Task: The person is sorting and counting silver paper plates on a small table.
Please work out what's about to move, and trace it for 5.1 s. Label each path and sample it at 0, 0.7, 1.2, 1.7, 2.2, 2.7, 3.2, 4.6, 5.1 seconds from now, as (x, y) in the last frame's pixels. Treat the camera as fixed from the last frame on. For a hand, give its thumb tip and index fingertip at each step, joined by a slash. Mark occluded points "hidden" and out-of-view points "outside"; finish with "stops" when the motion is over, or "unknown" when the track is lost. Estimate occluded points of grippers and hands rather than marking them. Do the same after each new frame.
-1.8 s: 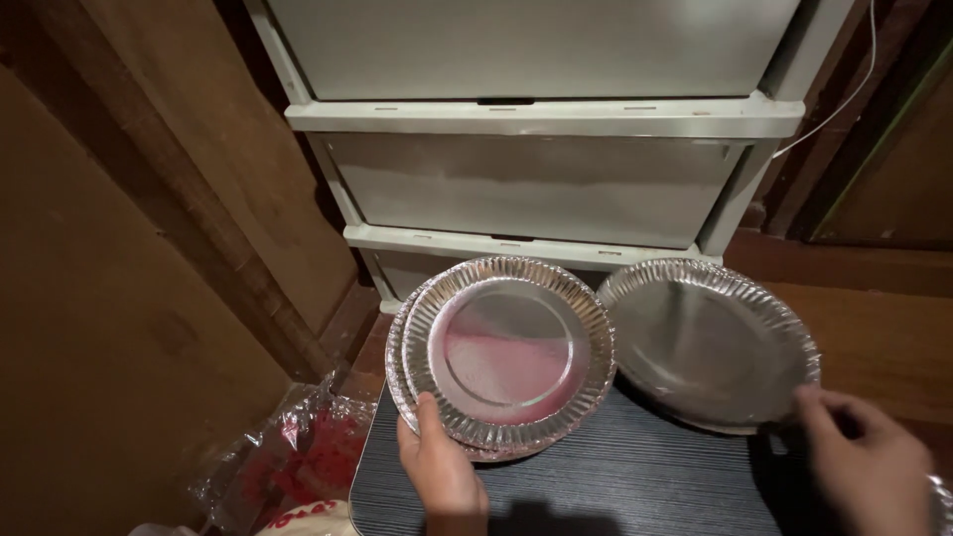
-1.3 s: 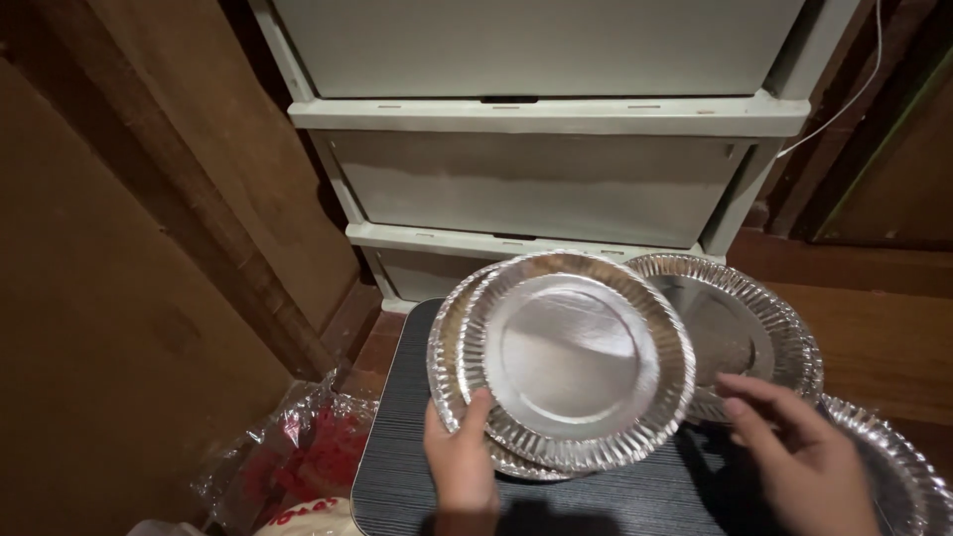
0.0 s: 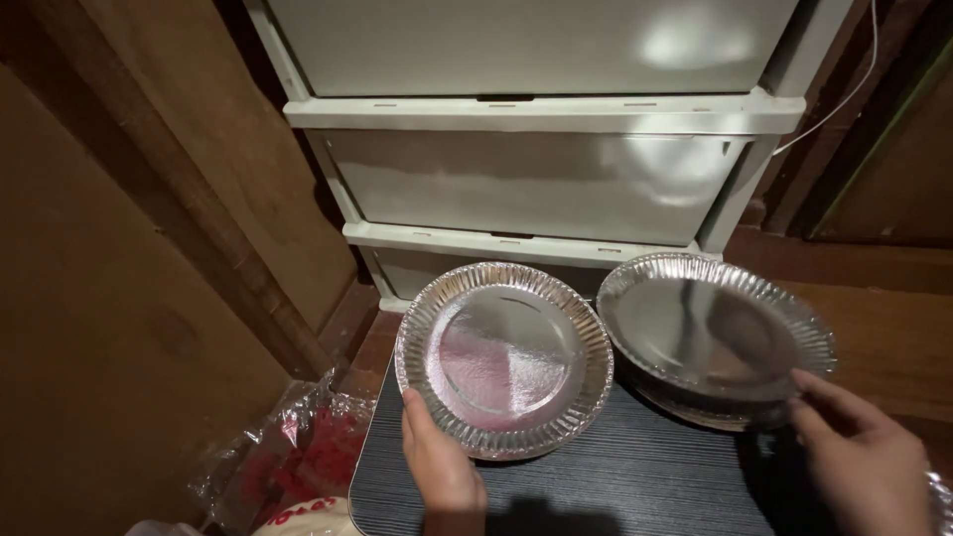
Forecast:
stack of silver paper plates: (503, 362) (502, 359) (527, 370) (557, 382) (558, 385) (482, 363) (477, 361) (534, 380) (512, 369)
silver paper plate: (503, 359) (502, 356) (553, 361) (599, 376) (609, 381) (739, 311) (730, 337) (716, 335) hidden
silver paper plate: hidden hidden hidden hidden hidden (509, 344) (496, 336) (577, 362) (659, 310)
left hand: (404, 394)/(428, 375) (397, 398)/(426, 380) (451, 389)/(460, 380) (497, 394)/(488, 376) (484, 388)/(490, 377) (431, 390)/(428, 384) (424, 391)/(419, 378) (478, 393)/(474, 380) (436, 384)/(448, 377)
right hand: (792, 404)/(803, 380) (782, 419)/(780, 403) (746, 402)/(739, 387) (722, 405)/(734, 381) (729, 414)/(738, 383) (837, 396)/(880, 373) (818, 399)/(856, 387) (700, 408)/(689, 382) (770, 395)/(772, 360)

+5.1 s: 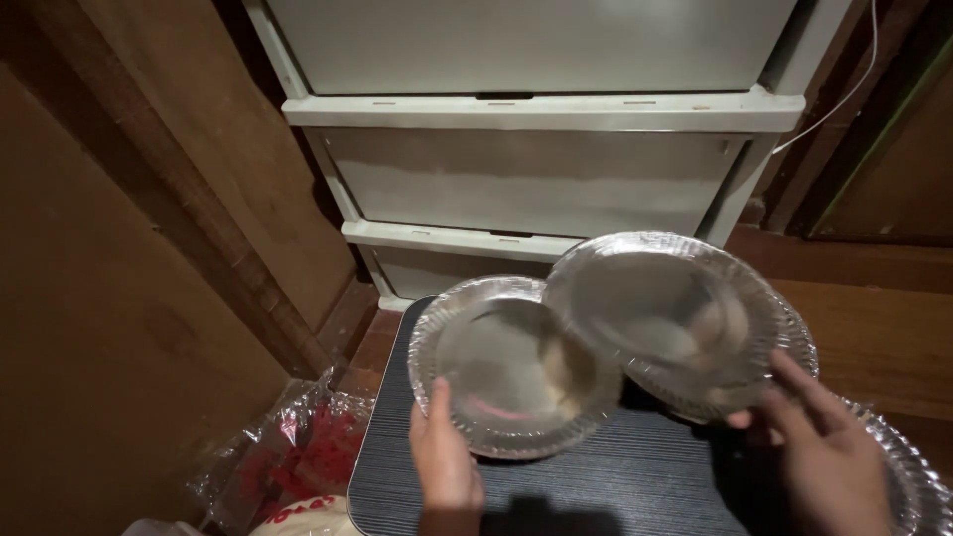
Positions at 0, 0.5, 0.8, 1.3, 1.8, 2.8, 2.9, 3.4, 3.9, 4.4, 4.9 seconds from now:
stack of silver paper plates: (514, 368) (480, 360) (486, 359) (490, 361) (524, 368) (498, 362) (481, 358) (475, 355) (546, 378) (561, 384) (555, 380)
silver paper plate: (661, 310) (720, 328) (709, 334) (713, 337) (713, 337) hidden hidden hidden hidden hidden hidden
silver paper plate: (514, 365) (481, 356) (486, 356) (490, 359) (540, 359) (667, 339) (704, 332) (715, 333) (733, 335) stops
silver paper plate: hidden hidden hidden hidden hidden (498, 356) (489, 349) (484, 344) (565, 372) (579, 380) (576, 379)
left hand: (438, 383)/(451, 376) (408, 389)/(418, 376) (395, 394)/(411, 381) (395, 396)/(414, 376) (438, 383)/(456, 374) (434, 382)/(444, 378) (417, 385)/(427, 379) (391, 394)/(416, 379) (451, 384)/(477, 381) (463, 383)/(485, 370) (456, 384)/(477, 372)
right hand: (772, 394)/(774, 360) (823, 401)/(834, 376) (805, 416)/(824, 385) (685, 443)/(677, 397) (715, 408)/(706, 384) (770, 397)/(789, 357) (802, 396)/(829, 358) (795, 409)/(816, 384) (715, 415)/(718, 375) (689, 418)/(692, 377) (672, 438)/(679, 373)

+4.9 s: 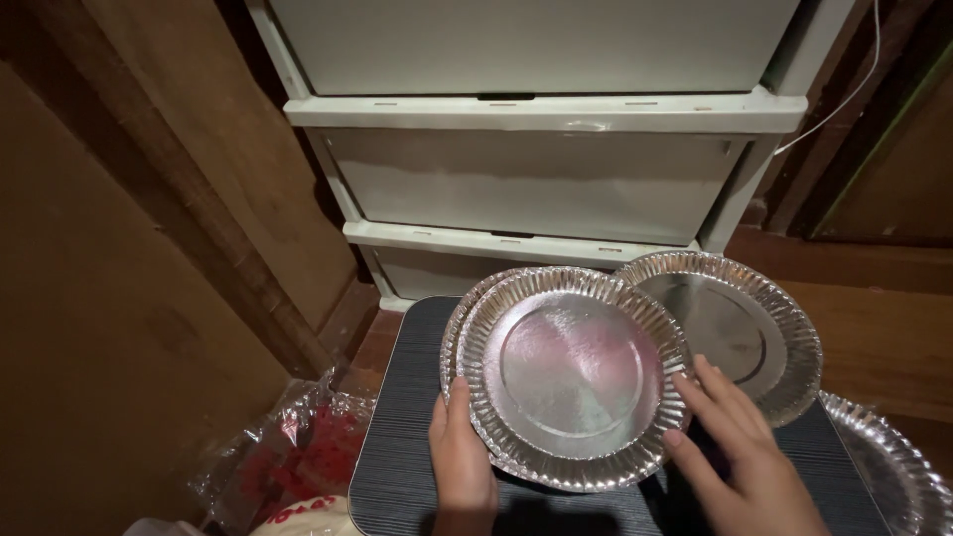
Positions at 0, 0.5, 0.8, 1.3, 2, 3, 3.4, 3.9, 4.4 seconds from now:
stack of silver paper plates: (554, 378) (526, 368) (479, 353) (493, 357) hidden hidden hidden hidden hidden
silver paper plate: (575, 377) (617, 356) (739, 320) (722, 336) (735, 329) hidden hidden hidden hidden
silver paper plate: hidden (506, 362) (492, 341) (513, 342) (596, 367) (714, 338) (717, 329) hidden hidden
silver paper plate: hidden hidden hidden hidden (477, 359) (509, 346) (575, 361) (693, 312) (717, 330)
left hand: (455, 382)/(476, 370) (441, 384)/(461, 375) (409, 390)/(420, 380) (422, 387)/(439, 376) (461, 385)/(470, 374) (447, 382)/(445, 359) (479, 382)/(496, 356) (484, 381)/(510, 361) (484, 390)/(503, 390)
right hand: (670, 435)/(677, 371) (733, 411)/(733, 369) (853, 393)/(866, 362) (798, 417)/(836, 379) (714, 407)/(705, 380) (807, 396)/(820, 382) (740, 403)/(730, 372) (767, 393)/(768, 367) (705, 419)/(700, 399)

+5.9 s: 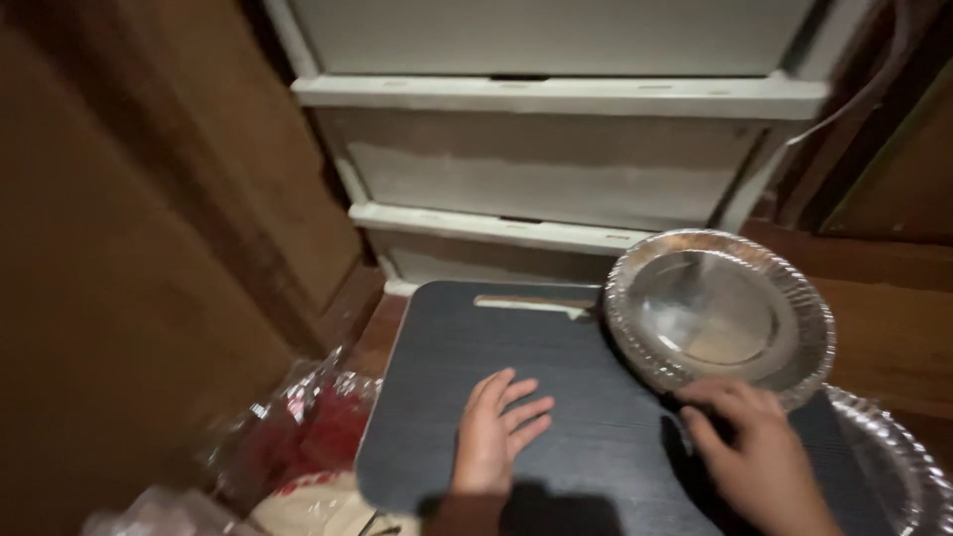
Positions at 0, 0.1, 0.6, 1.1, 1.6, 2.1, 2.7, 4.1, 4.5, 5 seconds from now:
clear plastic bag with pink pieces: (156, 518) (156, 518) (156, 518) outside (546, 400) (656, 402) (652, 415) (622, 409) (621, 362) (596, 388)
left hand: (500, 377)/(511, 371) (493, 371)/(502, 362) (306, 370)/(317, 337) (97, 470)/(116, 424) (404, 367)/(399, 343) (600, 392)/(594, 369) (649, 420)/(610, 367) (577, 388)/(609, 374) (590, 401)/(604, 378) (635, 421)/(631, 405)
right hand: (684, 413)/(684, 396) (691, 415)/(687, 395) (495, 494)/(488, 485) (207, 447)/(205, 442) (590, 397)/(565, 407) (726, 403)/(710, 391) (693, 415)/(681, 415) (664, 423)/(645, 400) (665, 417)/(636, 408) (650, 434)/(644, 440)

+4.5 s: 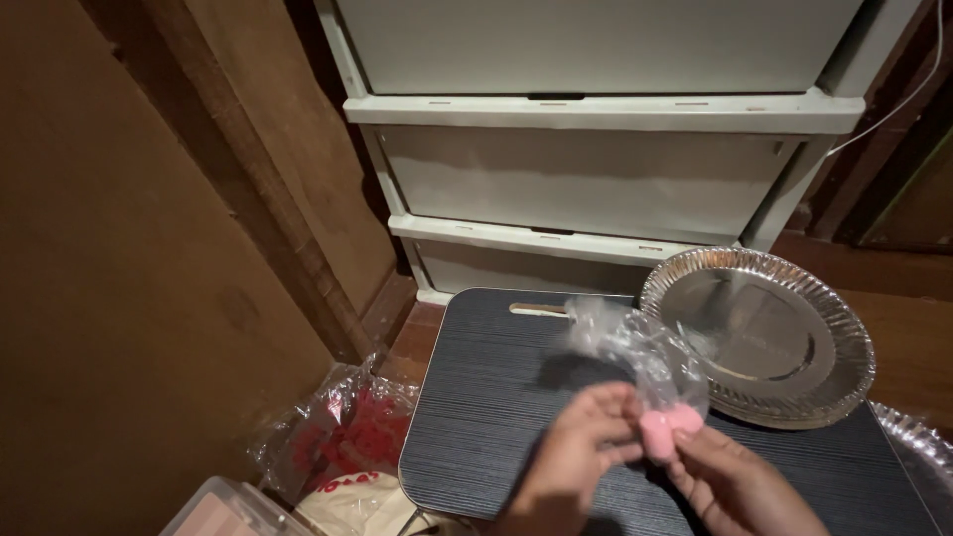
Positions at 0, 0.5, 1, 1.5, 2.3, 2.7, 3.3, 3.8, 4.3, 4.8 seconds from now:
clear plastic bag with pink pieces: (643, 372) (618, 398) (600, 394) (637, 388) (614, 391) (597, 415) (620, 399) (618, 398) (618, 415) (607, 408)
left hand: (612, 410)/(626, 387) (657, 431)/(653, 415) (661, 453)/(662, 444) (640, 434)/(642, 431) (639, 444)/(646, 443) (649, 426)/(662, 451) (652, 431)/(658, 439) (657, 438)/(660, 444) (637, 418)/(624, 404) (618, 414)/(619, 398)
right hand: (687, 429)/(658, 420) (672, 447)/(665, 452) (685, 430)/(679, 429) (664, 448)/(656, 445) (661, 449)/(657, 453) (674, 443)/(658, 453) (655, 477)/(660, 477) (660, 494)/(642, 465) (651, 502)/(664, 500) (643, 495)/(653, 495)

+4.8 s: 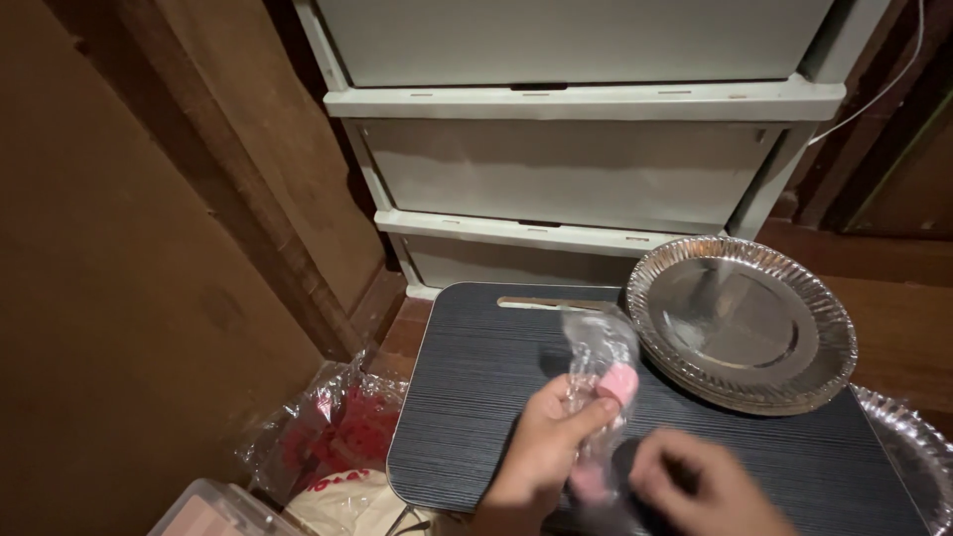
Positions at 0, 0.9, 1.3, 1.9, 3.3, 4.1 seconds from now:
clear plastic bag with pink pieces: (600, 402) (654, 444) (657, 446) (655, 441) (535, 363) (528, 402)
left hand: (611, 407)/(611, 391) (650, 456)/(649, 446) (651, 453)/(643, 443) (646, 438)/(628, 423) (514, 342)/(534, 343) (485, 409)/(493, 394)
right hand: (637, 487)/(647, 487) (702, 432)/(694, 439) (685, 441)/(683, 438) (686, 437)/(674, 434) (815, 518)/(796, 510) (538, 446)/(536, 430)

